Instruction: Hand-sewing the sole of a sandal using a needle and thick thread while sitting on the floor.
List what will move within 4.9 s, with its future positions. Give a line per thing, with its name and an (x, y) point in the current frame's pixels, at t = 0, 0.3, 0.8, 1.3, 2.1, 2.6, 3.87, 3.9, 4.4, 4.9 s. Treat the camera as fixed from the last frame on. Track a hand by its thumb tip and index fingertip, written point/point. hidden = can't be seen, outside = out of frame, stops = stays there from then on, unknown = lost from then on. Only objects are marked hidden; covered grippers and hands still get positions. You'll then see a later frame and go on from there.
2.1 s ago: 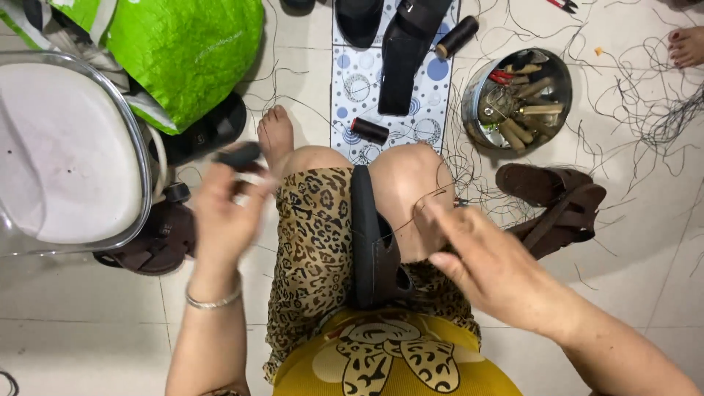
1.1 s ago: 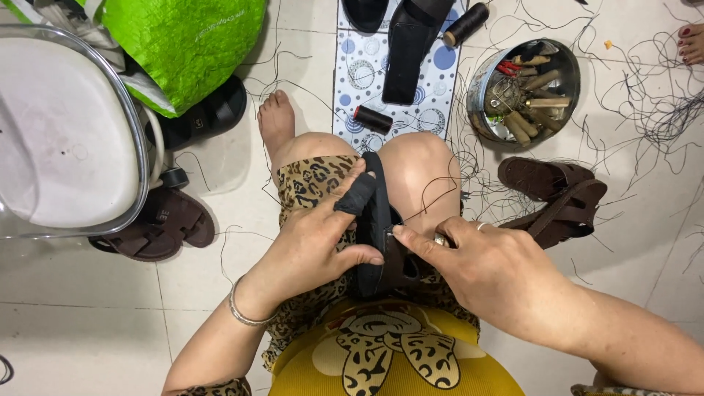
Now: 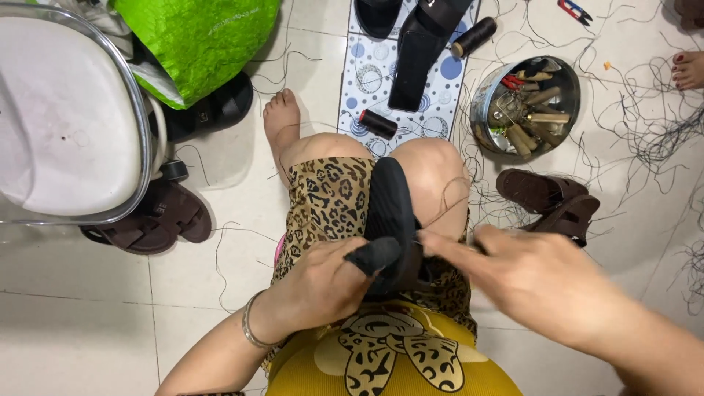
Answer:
wooden-handled sewing awl: (468, 246) (499, 247) (481, 261) (491, 247) (505, 225) (458, 280) hidden hidden hidden hidden
red-handled metal thread snips: (462, 202) (462, 202) (462, 202) (462, 202) (462, 202) (462, 202) (462, 202) (462, 202) (457, 196) (570, 234)
length of thick dark thread: (442, 204) (432, 218) (435, 206) (440, 211) (431, 224) (409, 266) (432, 232) stops
left hand: (372, 265)/(371, 267) (361, 233)/(358, 213) (372, 247)/(359, 244) (351, 241)/(351, 220) (372, 240)/(392, 246) (305, 79)/(332, 74) (186, 191)/(182, 193) (187, 195)/(181, 199) (191, 208)/(185, 212) (264, 175)/(259, 163)
right hand: (480, 266)/(445, 228) (477, 272)/(469, 243) (447, 268)/(441, 262) (431, 301)/(437, 303) (487, 218)/(498, 169) (419, 275)/(411, 278) (463, 185)/(466, 178) (461, 187)/(465, 181) (447, 199)/(455, 193) (541, 176)/(554, 166)

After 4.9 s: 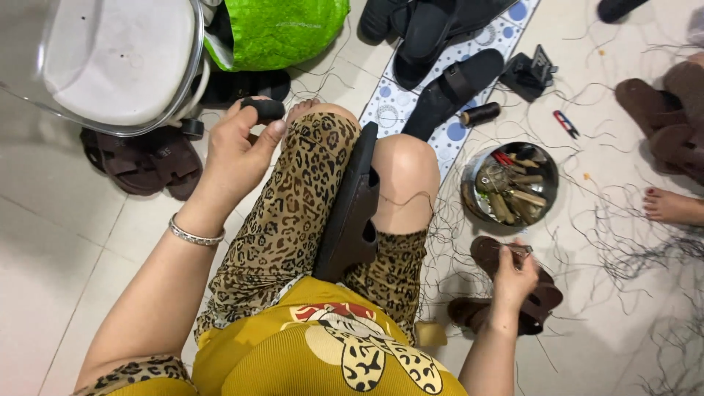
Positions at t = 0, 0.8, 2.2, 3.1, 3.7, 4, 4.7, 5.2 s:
brown sandal with black sole: (349, 207) (349, 207) (349, 207) (377, 218) stops
red-handled metal thread snips: (519, 253) (442, 254) (412, 188) (446, 185) (444, 182) (444, 182) (447, 179) (442, 177)
length of thick dark thread: (405, 200) (405, 200) (388, 186) (332, 179) (333, 180) (332, 183) (341, 193) (340, 196)
left hand: (278, 123)/(277, 113) (411, 285)/(406, 278) (395, 141)/(398, 175) (379, 198)/(349, 195) (382, 201)/(352, 195) (383, 201)/(353, 198) (389, 200)/(363, 206) (390, 196)/(363, 206)
right hand: (506, 248)/(518, 242) (443, 285)/(470, 249) (395, 193)/(412, 177) (454, 190)/(447, 178) (454, 189)/(446, 178) stops

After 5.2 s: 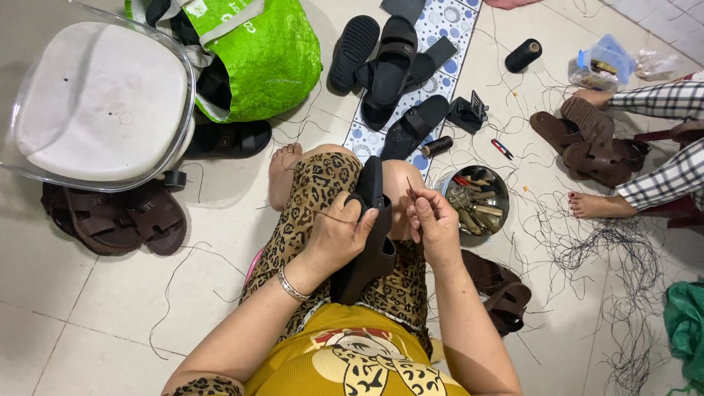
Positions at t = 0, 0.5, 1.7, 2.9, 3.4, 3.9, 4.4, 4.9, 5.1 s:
brown sandal with black sole: (365, 233) (361, 238) (360, 178) (379, 193) (388, 190) (385, 191) (377, 187) (380, 202) (380, 202)
wooden-handled sewing awl: hidden hidden (438, 295) (417, 280) (419, 281) (419, 273) (409, 266) (417, 260) (434, 270)
red-handled metal thread snips: (412, 195) (368, 209) hidden hidden hidden (443, 282) (443, 282) hidden hidden
length of thick dark thread: (333, 218) (326, 193) hidden (329, 286) (301, 252) (311, 242) (321, 251) (270, 214) (298, 266)
left hand: (377, 211)/(353, 225) (356, 190)/(346, 219) (352, 236)/(337, 235) (375, 275)/(363, 265) (354, 274)/(351, 234) (365, 280)/(342, 248) (376, 272)/(370, 215) (330, 228)/(319, 234) (362, 338)/(349, 340)
right hand: (426, 198)/(414, 192) (387, 193)/(393, 191) (428, 283)/(430, 283) (413, 283)/(400, 259) (416, 293)/(401, 263) (415, 287)/(394, 256) (411, 280)/(393, 253) (412, 257)/(416, 238) (366, 308)/(356, 276)

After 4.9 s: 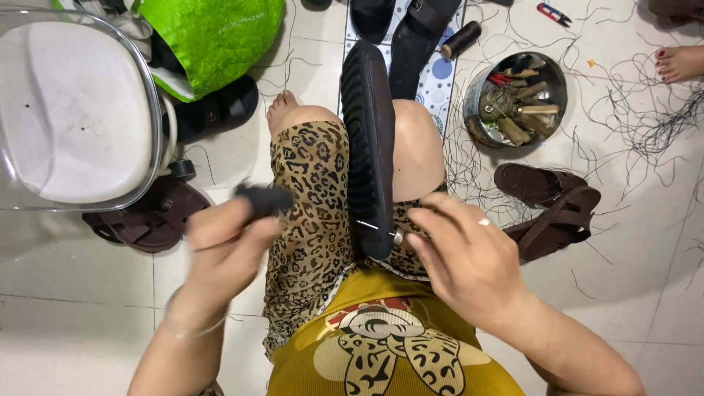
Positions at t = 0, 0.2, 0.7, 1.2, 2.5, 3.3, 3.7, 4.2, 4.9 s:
brown sandal with black sole: (370, 148) (370, 148) (370, 148) (370, 148) (370, 148) (365, 156) (365, 164) (355, 164) (363, 159)
wooden-handled sewing awl: (416, 241) (433, 259) (433, 259) (433, 259) (408, 243) (463, 249) (472, 249) (497, 278) (573, 213)
length of thick dark thread: (218, 244) (245, 322) (288, 203) (238, 272) (369, 248) (432, 237) (436, 239) (503, 239) (347, 245)
left hand: (295, 237)/(290, 240) outside (274, 163)/(268, 162) (145, 235)/(137, 235) (364, 255)/(371, 243) (399, 261)/(360, 218) (392, 267)/(369, 222) (381, 269)/(360, 246) (315, 251)/(299, 247)
right hand: (411, 235)/(412, 214) (353, 323)/(327, 301) outside (468, 290)/(430, 284) (405, 245)/(403, 229) (444, 245)/(435, 247) (456, 234)/(446, 254) (534, 246)/(524, 250) (553, 205)/(566, 171)

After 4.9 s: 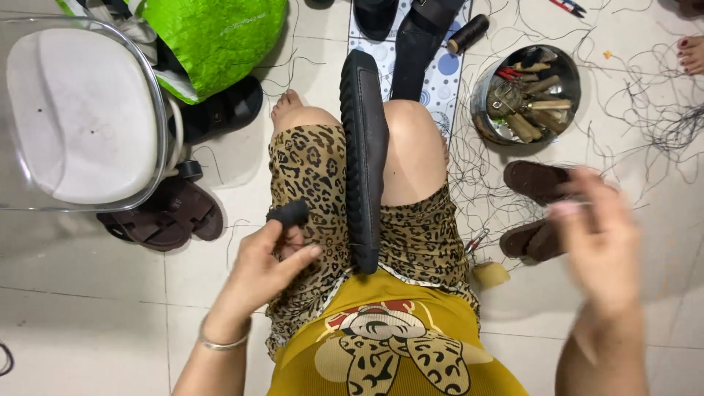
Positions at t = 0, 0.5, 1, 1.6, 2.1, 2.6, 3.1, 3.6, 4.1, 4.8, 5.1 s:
wooden-handled sewing awl: (583, 215) (417, 241) (416, 239) (389, 232) (419, 238) (442, 245) (440, 244) (432, 247) (430, 245) (521, 297) (411, 252)
black thread spool with red core: hidden hidden hidden hidden hidden hidden (210, 160) (228, 173) hidden hidden hidden
length of thick dark thread: (347, 246) (350, 234) (349, 237) (348, 241) (374, 245) (259, 206) (207, 273) (389, 242) (384, 240) (409, 257) (383, 242)
left hand: (314, 252)/(298, 248) (313, 217)/(308, 191) (372, 262)/(355, 189) (338, 251)/(333, 246) (363, 262)/(354, 265) (235, 191)/(231, 200) (1, 304)/(47, 311) (104, 312)/(95, 271) (174, 217)/(167, 180) (282, 228)/(275, 209) (388, 274)/(352, 200)
right hand: (561, 206)/(575, 171) (423, 256)/(390, 235) (429, 260)/(388, 228) (393, 243)/(395, 223) (426, 255)/(401, 227) (422, 255)/(424, 275) (410, 253)/(407, 254) (398, 270)/(396, 230) (396, 239)/(393, 235) (496, 312)/(497, 320) (389, 246)/(384, 240)

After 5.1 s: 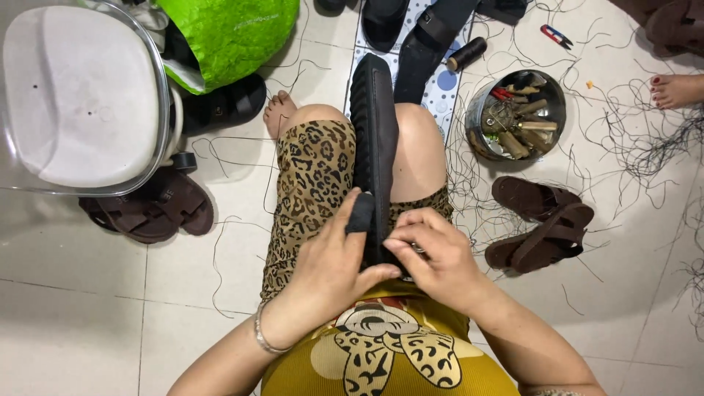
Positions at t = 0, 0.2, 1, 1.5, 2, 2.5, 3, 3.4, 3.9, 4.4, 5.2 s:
wooden-handled sewing awl: (418, 251) (481, 262) (408, 246) (446, 230) (434, 241) (639, 249) hidden hidden hidden (431, 233) (414, 237)
length of thick dark thread: (391, 241) (411, 244) (393, 242) (404, 238) (399, 238) (350, 246) (395, 269) (406, 269) (375, 210) (401, 201) (401, 201)
left hand: (392, 273)/(363, 198) (384, 254)/(358, 193) (383, 256)/(362, 195) (384, 255)/(360, 203) (384, 257)/(360, 202) (343, 258)/(310, 273) (331, 210)/(352, 214) (267, 152)/(271, 139) (224, 145)/(244, 153) (346, 230)/(330, 176) (374, 260)/(361, 188)
right hand: (395, 245)/(391, 238) (459, 271)/(461, 280) (397, 243)/(396, 233) (415, 236)/(422, 207) (423, 239)/(404, 233) (665, 196)/(679, 187) (404, 290)/(404, 285) (409, 284)/(407, 283) (391, 200)/(394, 240) (419, 245)/(398, 223) (421, 253)/(390, 222)

